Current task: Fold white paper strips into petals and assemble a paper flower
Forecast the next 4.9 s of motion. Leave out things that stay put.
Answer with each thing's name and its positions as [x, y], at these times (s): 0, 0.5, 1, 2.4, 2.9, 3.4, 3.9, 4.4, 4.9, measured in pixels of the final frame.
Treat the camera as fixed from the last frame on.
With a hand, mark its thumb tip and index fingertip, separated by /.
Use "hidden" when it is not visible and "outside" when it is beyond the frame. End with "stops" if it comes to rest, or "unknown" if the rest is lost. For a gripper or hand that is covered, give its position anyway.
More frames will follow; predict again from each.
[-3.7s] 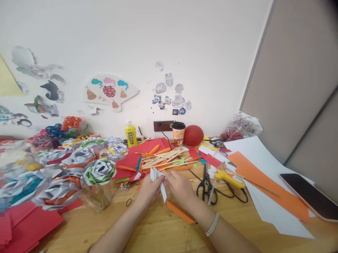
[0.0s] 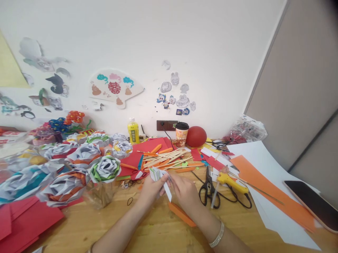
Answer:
folded white paper strip: hidden hidden hidden hidden hidden hidden hidden [178, 173] [177, 180]
left hand: [169, 173]/[169, 184] [168, 171]/[167, 184] [169, 177]/[168, 185] [169, 173]/[167, 181] [166, 171]/[163, 181] [166, 172]/[163, 181] [167, 173]/[163, 181] [169, 172]/[172, 174] [172, 176]/[170, 183]
right hand: [173, 181]/[167, 176] [169, 180]/[163, 174] [168, 181]/[169, 188] [170, 180]/[170, 183] [188, 150]/[189, 150] unknown

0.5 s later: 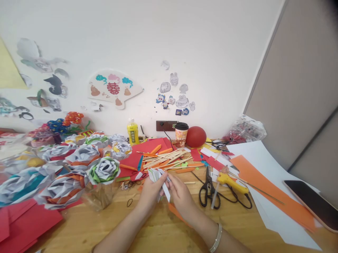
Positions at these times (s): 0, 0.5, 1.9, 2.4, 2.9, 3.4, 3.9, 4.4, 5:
folded white paper strip: hidden hidden hidden hidden hidden hidden [178, 173] [177, 181] [176, 180]
left hand: [168, 172]/[167, 184] [169, 178]/[168, 186] [169, 174]/[167, 181] [166, 172]/[163, 181] [166, 172]/[163, 182] [167, 173]/[163, 182] [169, 173]/[172, 175] [172, 176]/[170, 184] [172, 178]/[173, 184]
right hand: [169, 181]/[163, 175] [168, 182]/[169, 188] [170, 180]/[170, 184] [188, 150]/[189, 150] unknown

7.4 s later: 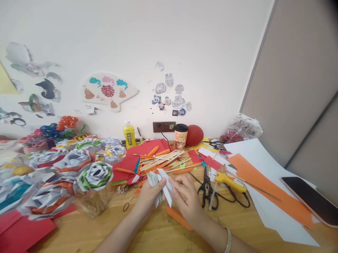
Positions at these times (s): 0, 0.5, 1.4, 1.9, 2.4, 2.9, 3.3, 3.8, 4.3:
bundle of folded white paper strips: [157, 183] [154, 180] [147, 176] [151, 177] [158, 182] [164, 186] [165, 187] [170, 191] [167, 200]
left hand: [168, 179]/[166, 189] [164, 175]/[166, 180] [154, 170]/[155, 176] [160, 173]/[161, 180] [167, 179]/[169, 184] [172, 186]/[175, 191] [172, 185]/[174, 196] [175, 187]/[176, 193] [170, 179]/[173, 198]
right hand: [175, 189]/[167, 178] [169, 193]/[168, 186] [179, 193]/[171, 186] [179, 194]/[170, 190] [172, 199]/[169, 178] [169, 224]/[169, 172] [169, 215]/[168, 174] [179, 180]/[177, 185] [171, 188]/[169, 187]

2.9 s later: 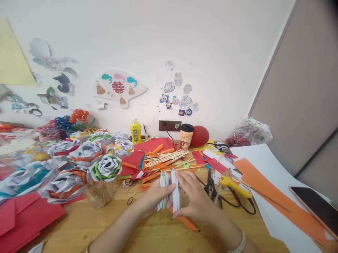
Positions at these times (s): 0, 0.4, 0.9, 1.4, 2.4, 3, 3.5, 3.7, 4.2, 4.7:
bundle of folded white paper strips: [169, 184] [169, 185] [174, 189] [170, 198] [174, 198] [174, 194] [177, 190] [179, 185] [179, 183] [179, 181]
left hand: [177, 185]/[179, 190] [177, 184]/[178, 194] [179, 186]/[180, 192] [175, 177]/[177, 197] [180, 184]/[182, 191] [182, 197]/[179, 204] [183, 187]/[181, 201] [181, 186]/[183, 195] [180, 187]/[180, 198] unknown
right hand: [172, 222]/[174, 170] [173, 213]/[173, 173] [183, 179]/[181, 184] [175, 186]/[173, 185] [179, 185]/[178, 184] [181, 183]/[174, 181] [184, 181]/[176, 180] [183, 180]/[176, 178] [181, 183]/[173, 178] [181, 178]/[176, 178]

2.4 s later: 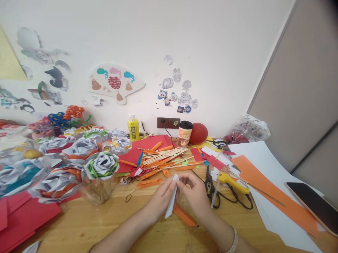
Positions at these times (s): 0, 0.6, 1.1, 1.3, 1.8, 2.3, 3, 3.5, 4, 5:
bundle of folded white paper strips: [172, 195] [172, 191] [175, 187] [178, 182] [178, 180] [177, 178] [170, 172] [169, 172] [167, 170] [157, 161]
left hand: [178, 181]/[181, 188] [181, 194]/[177, 200] [181, 184]/[180, 197] [179, 183]/[182, 192] [179, 184]/[179, 195] unknown
right hand: [178, 182]/[177, 181] [179, 180]/[173, 179] [182, 178]/[175, 177] [182, 177]/[174, 176] [179, 180]/[172, 175] [179, 175]/[174, 175] [190, 158]/[187, 159] [187, 157]/[189, 154] unknown

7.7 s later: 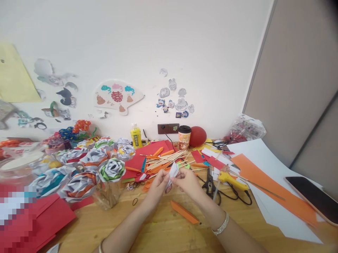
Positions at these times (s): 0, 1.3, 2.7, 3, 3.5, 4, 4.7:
bundle of folded white paper strips: [173, 173] [173, 173] hidden [169, 175] [169, 177] [170, 179] [177, 170]
left hand: [171, 175]/[169, 180] [171, 176]/[169, 181] [171, 177]/[170, 179] [169, 174]/[168, 178] [167, 176]/[164, 174] [170, 178]/[172, 182] [173, 180]/[174, 182]
right hand: [171, 179]/[173, 178] [174, 172]/[175, 178] [167, 178]/[164, 184] [172, 178]/[172, 183] [169, 182]/[169, 184] [169, 184]/[172, 185] [173, 173]/[175, 175]

